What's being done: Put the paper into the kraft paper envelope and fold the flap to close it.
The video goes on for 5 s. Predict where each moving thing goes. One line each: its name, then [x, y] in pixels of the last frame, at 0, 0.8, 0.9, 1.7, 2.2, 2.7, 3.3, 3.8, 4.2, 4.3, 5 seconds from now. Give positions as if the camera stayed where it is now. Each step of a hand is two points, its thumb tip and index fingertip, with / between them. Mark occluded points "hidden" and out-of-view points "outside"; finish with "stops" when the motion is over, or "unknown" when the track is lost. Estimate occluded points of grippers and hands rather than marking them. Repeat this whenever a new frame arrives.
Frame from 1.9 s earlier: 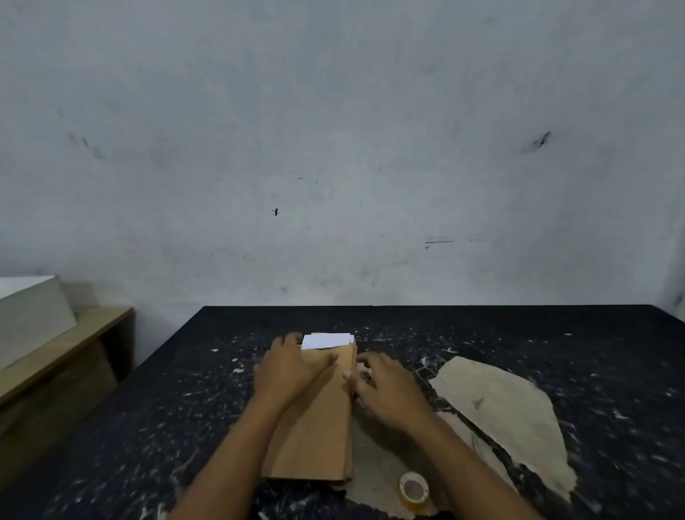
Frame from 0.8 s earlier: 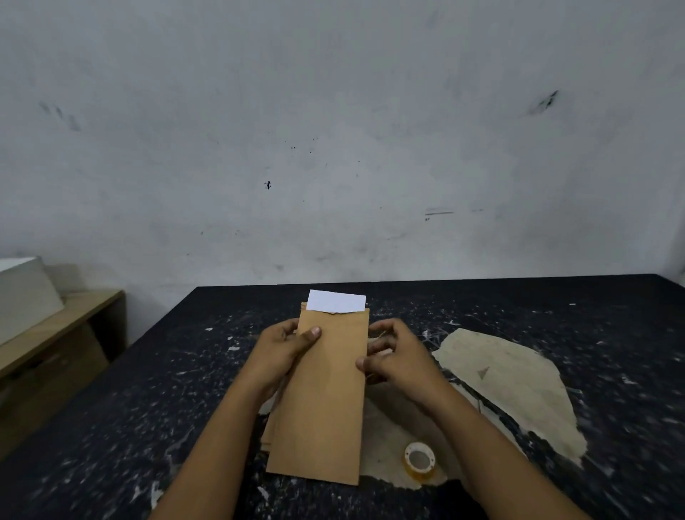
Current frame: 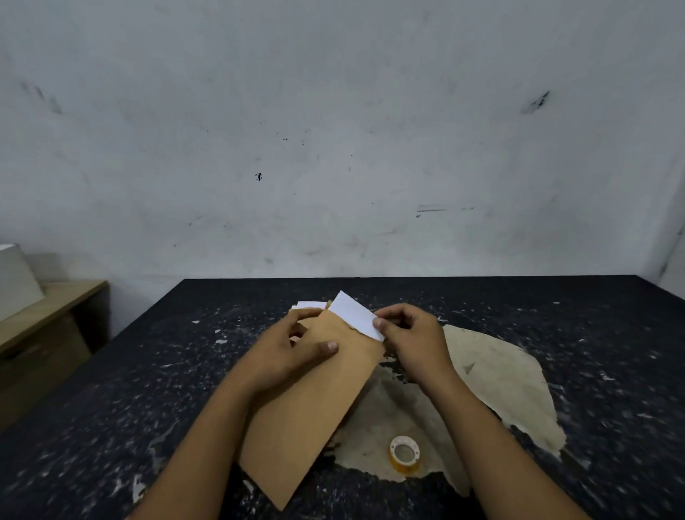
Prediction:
kraft paper envelope: [314, 397] [315, 352] [317, 349] [325, 349] [328, 355] [322, 358] [409, 364] [484, 398] [533, 407] [534, 407] [553, 435]
folded white paper: [356, 315] [370, 304] [369, 304] hidden hidden hidden hidden hidden hidden hidden hidden
left hand: [338, 343]/[327, 309] [351, 372]/[336, 285] [350, 371]/[336, 284] [352, 382]/[347, 292] [356, 389]/[353, 297] [323, 318]/[320, 302] [384, 322]/[382, 295] [445, 309]/[445, 329] [475, 333]/[476, 340] [473, 334]/[473, 342] [488, 371]/[482, 363]
right hand: [376, 320]/[374, 318] [366, 318]/[376, 314] [360, 323]/[373, 312] [359, 320]/[376, 320] [358, 334]/[380, 344] [366, 324]/[368, 314] [439, 308]/[433, 302] [484, 327]/[477, 321] [513, 331]/[508, 323] [515, 336]/[511, 326] [518, 361]/[510, 359]

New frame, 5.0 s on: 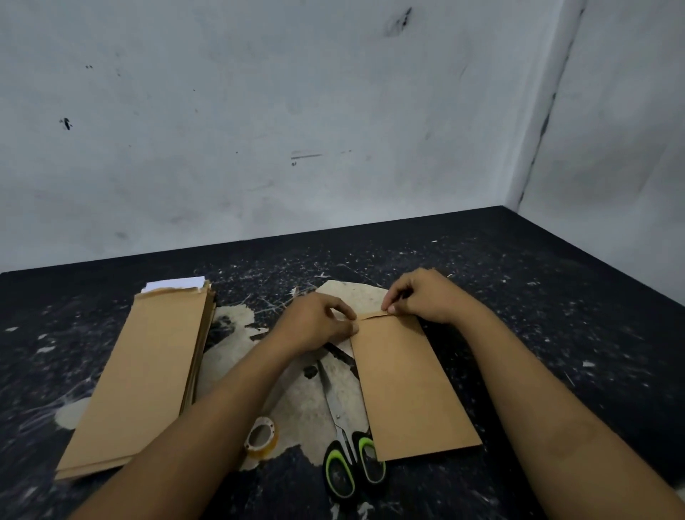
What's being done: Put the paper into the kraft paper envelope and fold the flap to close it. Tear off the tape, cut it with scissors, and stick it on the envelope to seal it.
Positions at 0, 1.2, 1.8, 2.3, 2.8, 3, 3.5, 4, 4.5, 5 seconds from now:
kraft paper envelope: [406, 380] [408, 413] stops
yellow tape roll: [261, 437] [261, 437] [291, 356] [307, 332] [310, 326] [310, 327] [306, 325] [306, 333] [319, 335] [293, 341]
left hand: [359, 324]/[355, 316] [247, 487]/[270, 410] [285, 376]/[292, 349] [291, 353]/[297, 325] [299, 341]/[303, 319] [300, 340]/[305, 322] [305, 340]/[306, 320] [310, 346]/[303, 332] [318, 358]/[320, 339] [306, 337]/[303, 351]
right hand: [388, 308]/[381, 307] [356, 333]/[355, 322] [322, 345]/[315, 336] [322, 334]/[314, 327] [321, 327]/[313, 315] [321, 323]/[314, 317] [321, 317]/[314, 312] [319, 318]/[318, 326] [328, 315]/[324, 321] [347, 304]/[345, 313]

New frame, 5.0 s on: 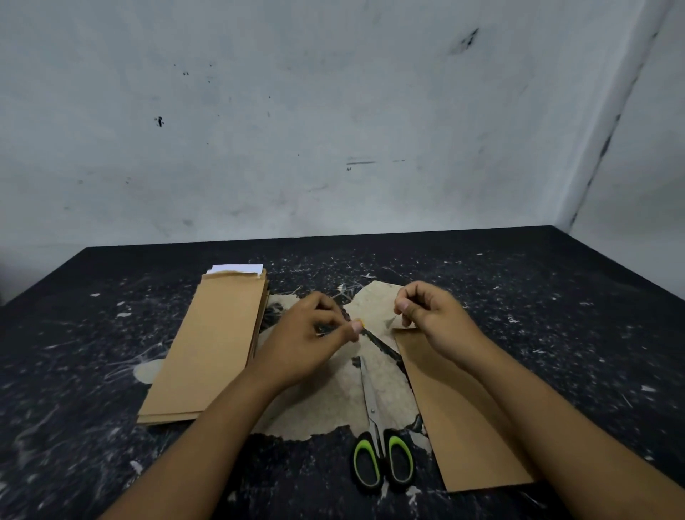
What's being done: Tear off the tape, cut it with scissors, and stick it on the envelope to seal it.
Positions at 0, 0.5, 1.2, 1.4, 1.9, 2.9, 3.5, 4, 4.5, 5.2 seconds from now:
yellow tape roll: [348, 328] hidden hidden hidden hidden [306, 332] [315, 343] [328, 356] [328, 366] [313, 350]
black and green scissors: [378, 432] [378, 432] [378, 432] [378, 432] [378, 432] [367, 416] [408, 345] [408, 348] [408, 345] [380, 393]
left hand: [363, 324]/[357, 338] [359, 325]/[344, 347] [354, 340]/[339, 356] [349, 344]/[355, 329] [348, 354]/[371, 342] [315, 310]/[317, 286] [323, 321]/[328, 295] [333, 334]/[342, 307] [342, 346]/[350, 312] [328, 327]/[330, 290]
right hand: [399, 301]/[396, 309] [417, 291]/[413, 301] [425, 290]/[421, 300] [420, 294]/[417, 302] [413, 299]/[419, 295] [386, 434]/[404, 433] [432, 364]/[406, 354] [430, 364]/[405, 353] [431, 356]/[407, 345] [366, 407]/[399, 384]

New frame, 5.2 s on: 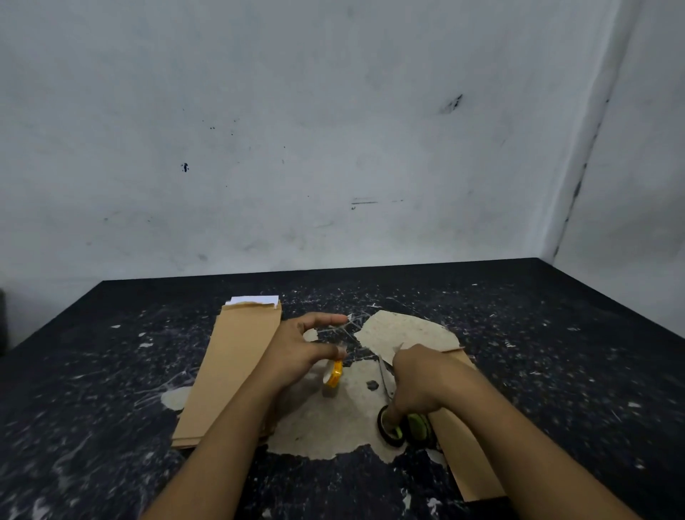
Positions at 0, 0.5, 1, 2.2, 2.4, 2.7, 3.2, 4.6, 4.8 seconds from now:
kraft paper envelope: [452, 429] [452, 429] [452, 429] [452, 429] [452, 429] [452, 429] [452, 429] [467, 424] [468, 423]
yellow tape roll: [333, 374] [346, 365] hidden [340, 381] stops
strip of clear tape: [346, 335] [352, 330] [346, 331] [366, 338] [370, 336] [377, 334] [427, 319] [432, 355] [435, 355]
left hand: [346, 352]/[347, 318] [352, 348]/[349, 315] [363, 352]/[342, 309] [351, 338]/[348, 329] [354, 345]/[353, 335] [355, 342]/[356, 334] [410, 324]/[409, 324] [413, 357]/[413, 354] [412, 358]/[416, 353]
right hand: [384, 426]/[414, 402] [336, 376]/[340, 360] [334, 373]/[357, 344] [380, 340]/[374, 331] [388, 335]/[383, 330] [399, 328]/[397, 325] [454, 316]/[449, 316] [458, 348]/[461, 347] [457, 354]/[459, 341]

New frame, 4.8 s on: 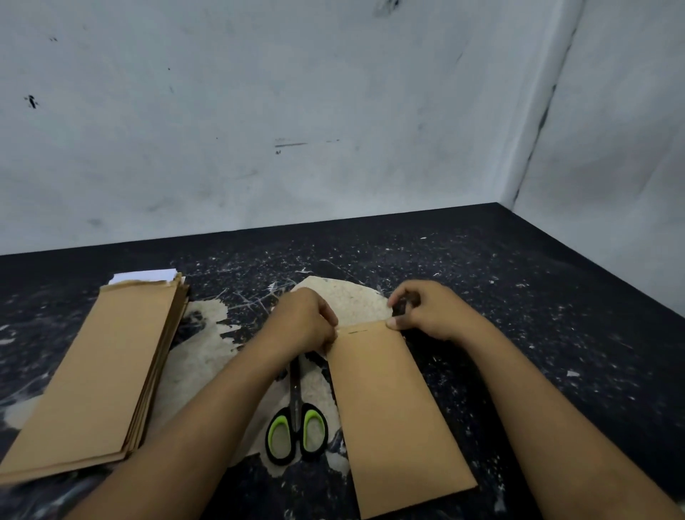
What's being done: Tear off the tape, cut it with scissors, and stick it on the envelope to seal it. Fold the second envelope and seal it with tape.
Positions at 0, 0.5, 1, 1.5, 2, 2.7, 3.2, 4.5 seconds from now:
kraft paper envelope: [390, 407] [401, 398] [408, 392] [406, 393] [370, 351] [355, 298] [271, 294] [271, 294]
strip of clear tape: [361, 329] [378, 310] [374, 302] [376, 303] [345, 275] [348, 259] [322, 251] [322, 251]
folded white paper: [143, 276] [143, 276] [143, 276] [143, 276] [143, 276] [143, 276] [143, 276] [155, 250]
left hand: [333, 335]/[339, 328] [362, 312]/[348, 296] [353, 304]/[332, 280] [341, 306]/[325, 285] [316, 283]/[308, 268] [273, 258]/[272, 267] [146, 280]/[121, 284] [102, 313]/[100, 302]
right hand: [386, 325]/[390, 310] [399, 308]/[393, 300] [386, 307]/[404, 279] [411, 305]/[415, 283] [389, 322]/[381, 318] [366, 292]/[383, 279] [360, 288]/[380, 275] [313, 284]/[327, 275]

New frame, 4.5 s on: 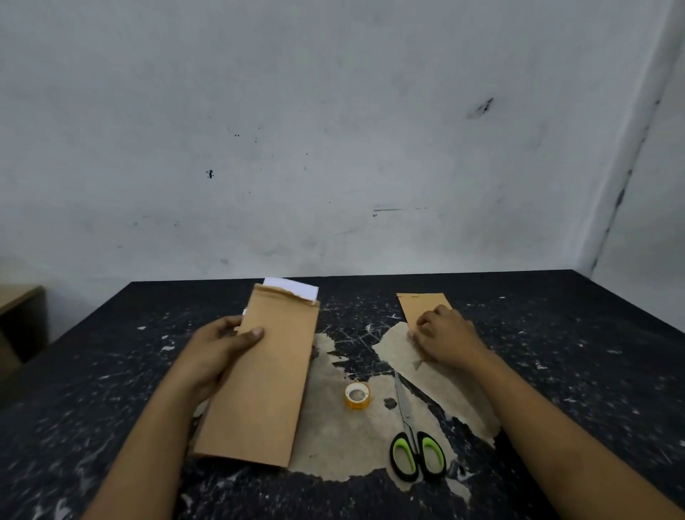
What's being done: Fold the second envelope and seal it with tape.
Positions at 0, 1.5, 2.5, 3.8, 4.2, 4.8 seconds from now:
kraft paper envelope: [264, 371] [316, 369] [315, 373] [326, 371] [337, 397] [463, 418]
folded white paper: [291, 287] [384, 342] [385, 333] hidden hidden hidden
left hand: [267, 331]/[259, 323] [357, 408]/[349, 312] [366, 408]/[360, 319] [366, 404]/[355, 311] [342, 329]/[338, 306] [425, 333]/[427, 332]
right hand: [410, 329]/[418, 322] [377, 335]/[382, 338] [376, 335]/[380, 347] [363, 351]/[365, 352] [382, 337]/[380, 319] [472, 345]/[466, 338]

